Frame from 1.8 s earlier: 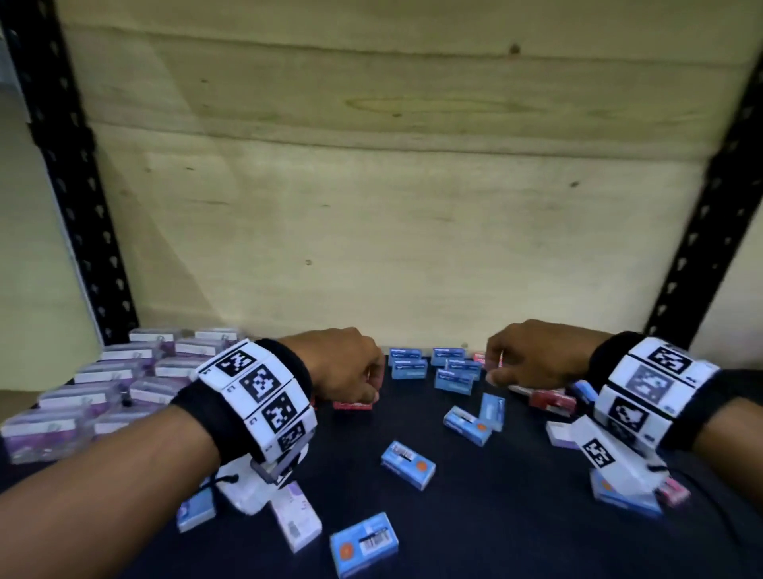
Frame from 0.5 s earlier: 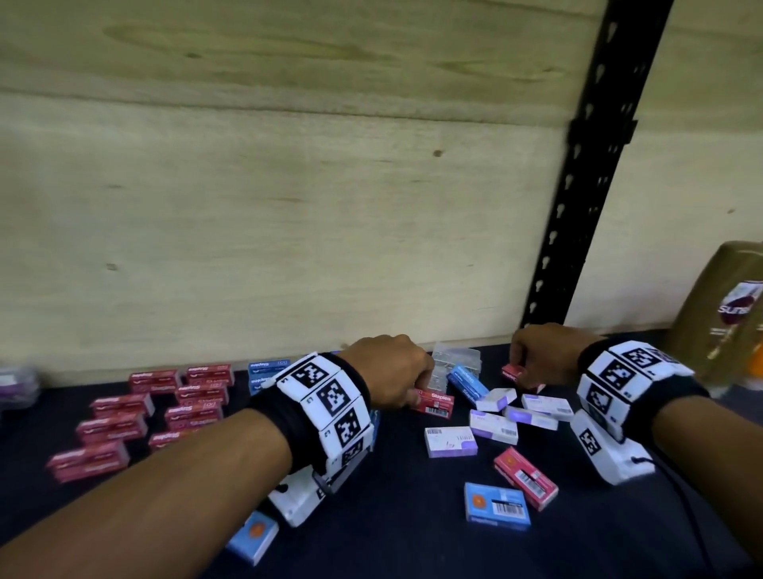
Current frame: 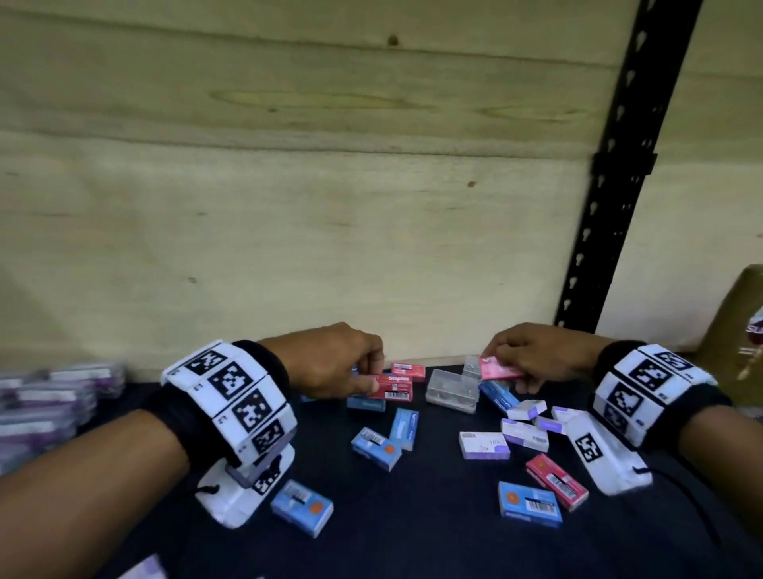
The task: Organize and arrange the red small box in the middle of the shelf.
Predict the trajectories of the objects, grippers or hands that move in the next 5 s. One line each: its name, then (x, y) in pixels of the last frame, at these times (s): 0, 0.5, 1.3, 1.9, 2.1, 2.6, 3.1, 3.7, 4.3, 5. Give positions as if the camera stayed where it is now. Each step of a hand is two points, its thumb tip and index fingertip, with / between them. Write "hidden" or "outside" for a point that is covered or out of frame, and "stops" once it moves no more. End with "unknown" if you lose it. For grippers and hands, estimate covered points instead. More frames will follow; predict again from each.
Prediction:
red staple box: (390, 387) (186, 471) (161, 512) (154, 481) (156, 480) (169, 475) (161, 476) stops
red staple box: (500, 368) (325, 418) (278, 456) (257, 458) (254, 458) (248, 457) stops
red staple box: (557, 481) (557, 481) (557, 481) (557, 481) (557, 481) (557, 481) (557, 481) (557, 481) (561, 475) (562, 457)
left hand: (382, 383)/(381, 374) (178, 465)/(177, 453) (165, 520)/(165, 490) (155, 482)/(147, 463) (156, 480)/(150, 464) (169, 474)/(168, 455) (160, 439)/(146, 398) (442, 478)/(425, 458) (416, 384)/(413, 369) (405, 368)/(409, 357)
right hand: (494, 350)/(491, 371) (324, 416)/(315, 413) (266, 459)/(275, 452) (251, 462)/(261, 448) (254, 465)/(265, 454) (247, 463)/(259, 442) (270, 454)/(287, 430) (545, 451)/(547, 441) (545, 478)/(576, 472) (552, 441)/(574, 459)

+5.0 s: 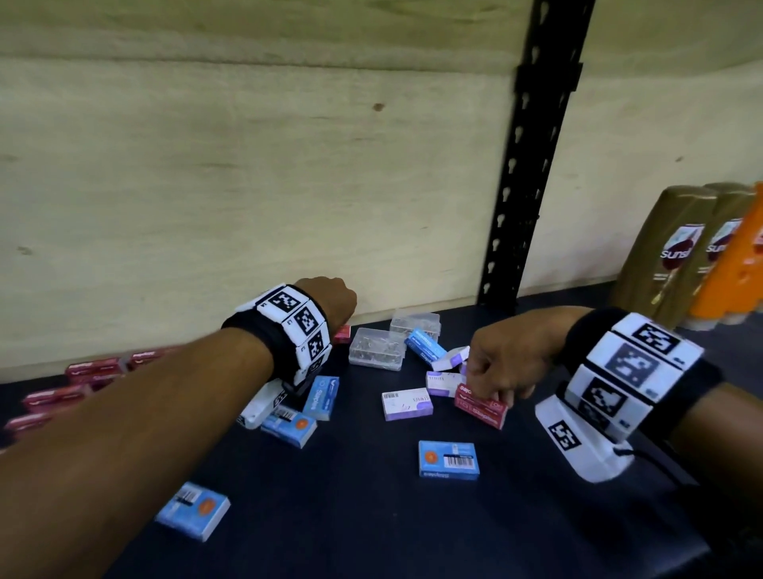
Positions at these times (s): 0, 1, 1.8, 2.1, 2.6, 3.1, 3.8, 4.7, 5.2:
red staple box: (342, 334) (332, 304) (181, 331) (31, 390) outside outside outside outside outside
red staple box: (480, 406) (479, 409) (453, 393) (328, 373) (115, 467) (104, 507) (106, 516) (116, 510) (114, 500)
left hand: (326, 329)/(332, 316) (313, 301)/(314, 297) (158, 320)/(181, 321) (9, 380)/(37, 384) outside outside outside outside outside
right hand: (472, 390)/(492, 407) (475, 396)/(476, 395) (470, 374)/(436, 382) (334, 366)/(309, 357) (113, 464)/(79, 454) (96, 515)/(79, 495) (99, 525)/(85, 509) (114, 527)/(117, 498) (108, 518)/(123, 486)

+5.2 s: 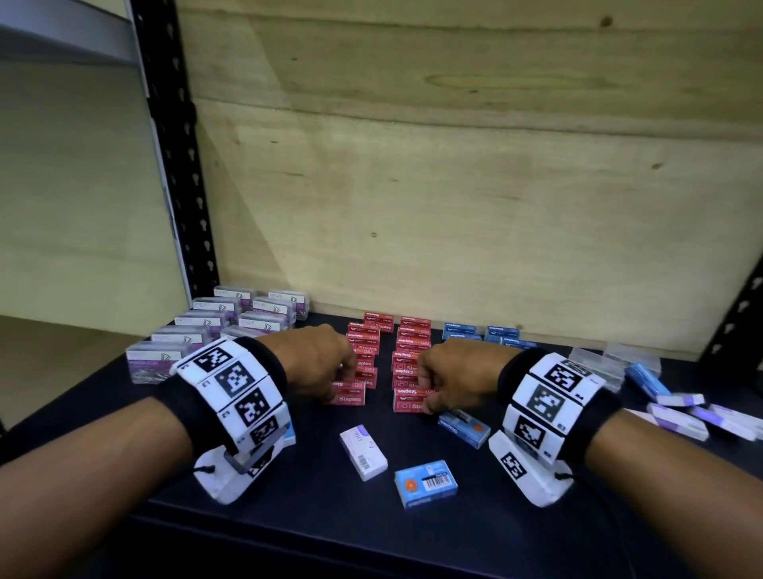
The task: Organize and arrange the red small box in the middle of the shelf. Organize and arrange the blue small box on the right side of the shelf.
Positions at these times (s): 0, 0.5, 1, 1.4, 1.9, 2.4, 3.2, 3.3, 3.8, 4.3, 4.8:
blue staple box: (288, 430) (288, 430) (288, 430) (288, 430) (283, 425) (316, 375) (456, 357) (460, 353) (462, 355) (466, 356) hidden
blue staple box: (464, 427) (464, 427) (464, 427) (464, 427) (461, 422) (477, 411) (549, 379) (552, 368) (552, 351) (550, 361) (563, 370)
left hand: (336, 394)/(350, 381) (345, 396)/(345, 386) (350, 394)/(349, 383) (340, 412)/(341, 372) (288, 459)/(298, 408) (329, 409)/(343, 383) (453, 361)/(479, 343) (459, 357)/(481, 341) (459, 354)/(477, 344) (488, 358)/(498, 335) (509, 402)/(502, 381)
right hand: (421, 407)/(422, 394) (419, 405)/(422, 392) (415, 405)/(419, 389) (418, 397)/(425, 384) (459, 453)/(465, 412) (492, 405)/(469, 394) (550, 376)/(539, 362) (548, 360)/(541, 353) (555, 351)/(537, 340) (549, 357)/(538, 346) (562, 368)/(552, 358)

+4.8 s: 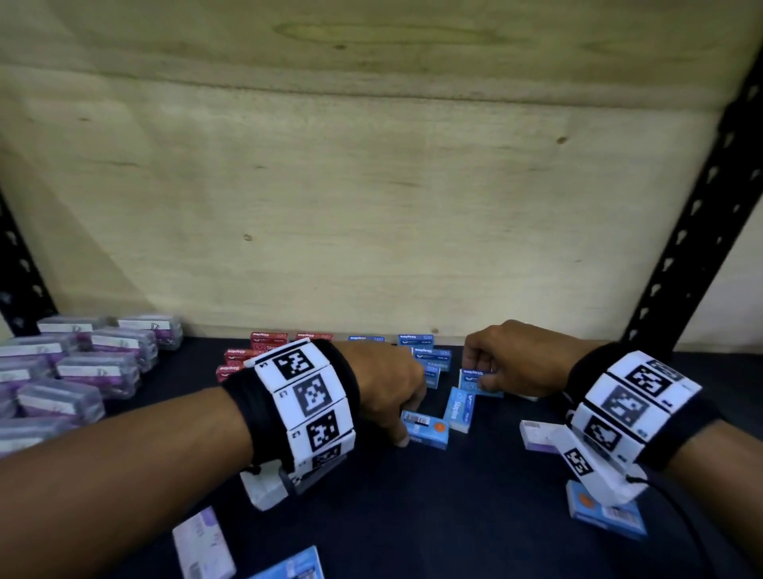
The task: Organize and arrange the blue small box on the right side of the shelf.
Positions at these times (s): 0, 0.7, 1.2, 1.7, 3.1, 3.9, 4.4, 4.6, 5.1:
blue staple box: (478, 382) (437, 382) (438, 390) (425, 384) (429, 394) stops
blue staple box: (424, 430) (390, 431) (378, 409) (378, 411) (384, 414) (384, 421) stops
blue staple box: (290, 567) (290, 567) (290, 567) (290, 567) (290, 567) (300, 575) (344, 518) (369, 488) (396, 442)
blue staple box: (459, 408) (459, 408) (459, 408) (459, 408) (450, 413) (451, 460) (444, 464) (456, 456) (456, 428)
left hand: (412, 436)/(408, 406) (376, 434)/(365, 432) (369, 396)/(353, 403) (372, 406)/(365, 394) (386, 416)/(402, 393) outside/(303, 548) (340, 525)/(332, 517) (371, 489)/(368, 484) (391, 433)/(391, 432)
right hand: (475, 381)/(465, 370) (437, 384)/(422, 373) (438, 388)/(425, 376) (427, 384)/(417, 370) (436, 439)/(453, 382) (459, 507)/(429, 434) (457, 516)/(420, 446) (476, 486)/(418, 445) (468, 429)/(434, 399)

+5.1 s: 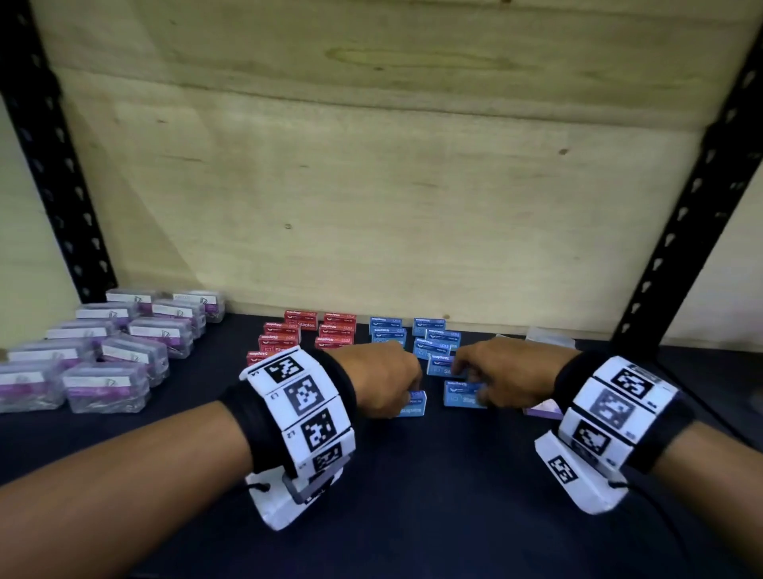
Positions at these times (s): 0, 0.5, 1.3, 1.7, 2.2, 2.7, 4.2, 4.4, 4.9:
blue staple box: (464, 395) (456, 396) (448, 398) (452, 394) stops
blue staple box: hidden hidden hidden hidden hidden (563, 363) (557, 344) (525, 356) (467, 422)
blue staple box: (587, 456) (587, 456) (587, 456) (587, 456) (587, 456) (587, 456) (587, 456) (587, 456) (566, 452)
left hand: (410, 390)/(409, 392) (391, 394)/(383, 392) (390, 386)/(388, 380) (392, 396)/(391, 374) (396, 412)/(397, 353) (484, 373)/(472, 354) (550, 332)/(540, 332) (525, 347)/(518, 345) (467, 410)/(460, 409)
right hand: (474, 393)/(445, 370) (461, 400)/(461, 383) (450, 406)/(455, 392) (453, 407)/(458, 387) (510, 370)/(509, 353) (589, 362)/(586, 354) (603, 381)/(620, 379) (597, 433)/(602, 415) (568, 470)/(552, 437)

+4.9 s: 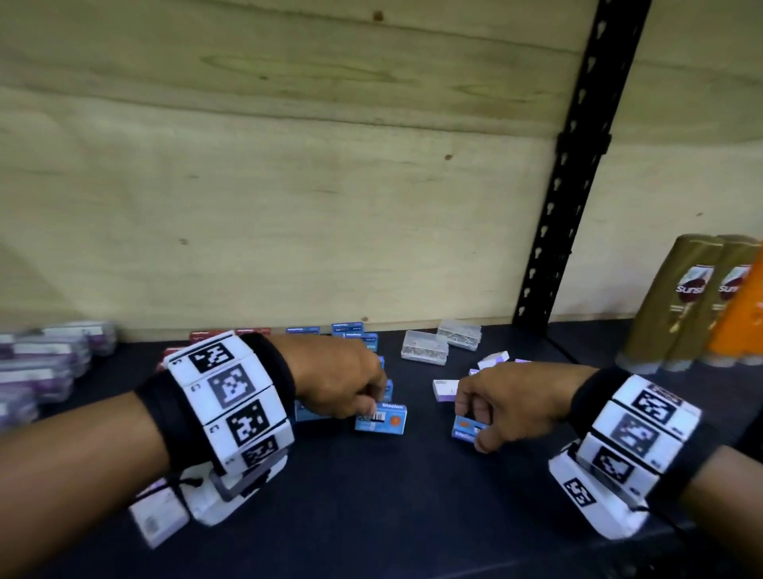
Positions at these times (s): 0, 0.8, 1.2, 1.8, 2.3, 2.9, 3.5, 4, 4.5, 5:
blue staple box: (381, 418) (343, 459) (332, 444) (308, 433) (307, 435) (307, 435) (307, 435) (307, 435) (307, 435) hidden
blue staple box: (470, 430) (444, 429) (429, 425) (371, 418) (375, 422) (376, 420) (376, 420) (376, 420) (376, 420) hidden
clear plastic paper clip box: (424, 347) (424, 347) (424, 347) (424, 347) (424, 347) (424, 347) (428, 343) (403, 315) (167, 350) outside
clear plastic paper clip box: (459, 334) (459, 334) (459, 334) (459, 334) (459, 334) (459, 334) (456, 332) (459, 308) (312, 331) (69, 467)
left hand: (378, 407)/(375, 406) (373, 439)/(375, 435) (337, 445)/(375, 418) (300, 439)/(288, 423) (306, 455)/(295, 417) (397, 333)/(390, 313) (421, 352)/(423, 331) (404, 308)/(401, 302) (185, 309)/(176, 339) outside
right hand: (473, 446)/(459, 418) (450, 415)/(429, 423) (428, 424)/(422, 419) (370, 418)/(368, 404) (373, 432)/(375, 401) (458, 335)/(462, 323) (468, 352)/(466, 326) (456, 309)/(469, 309) (298, 303)/(323, 330) (62, 452)/(84, 446)

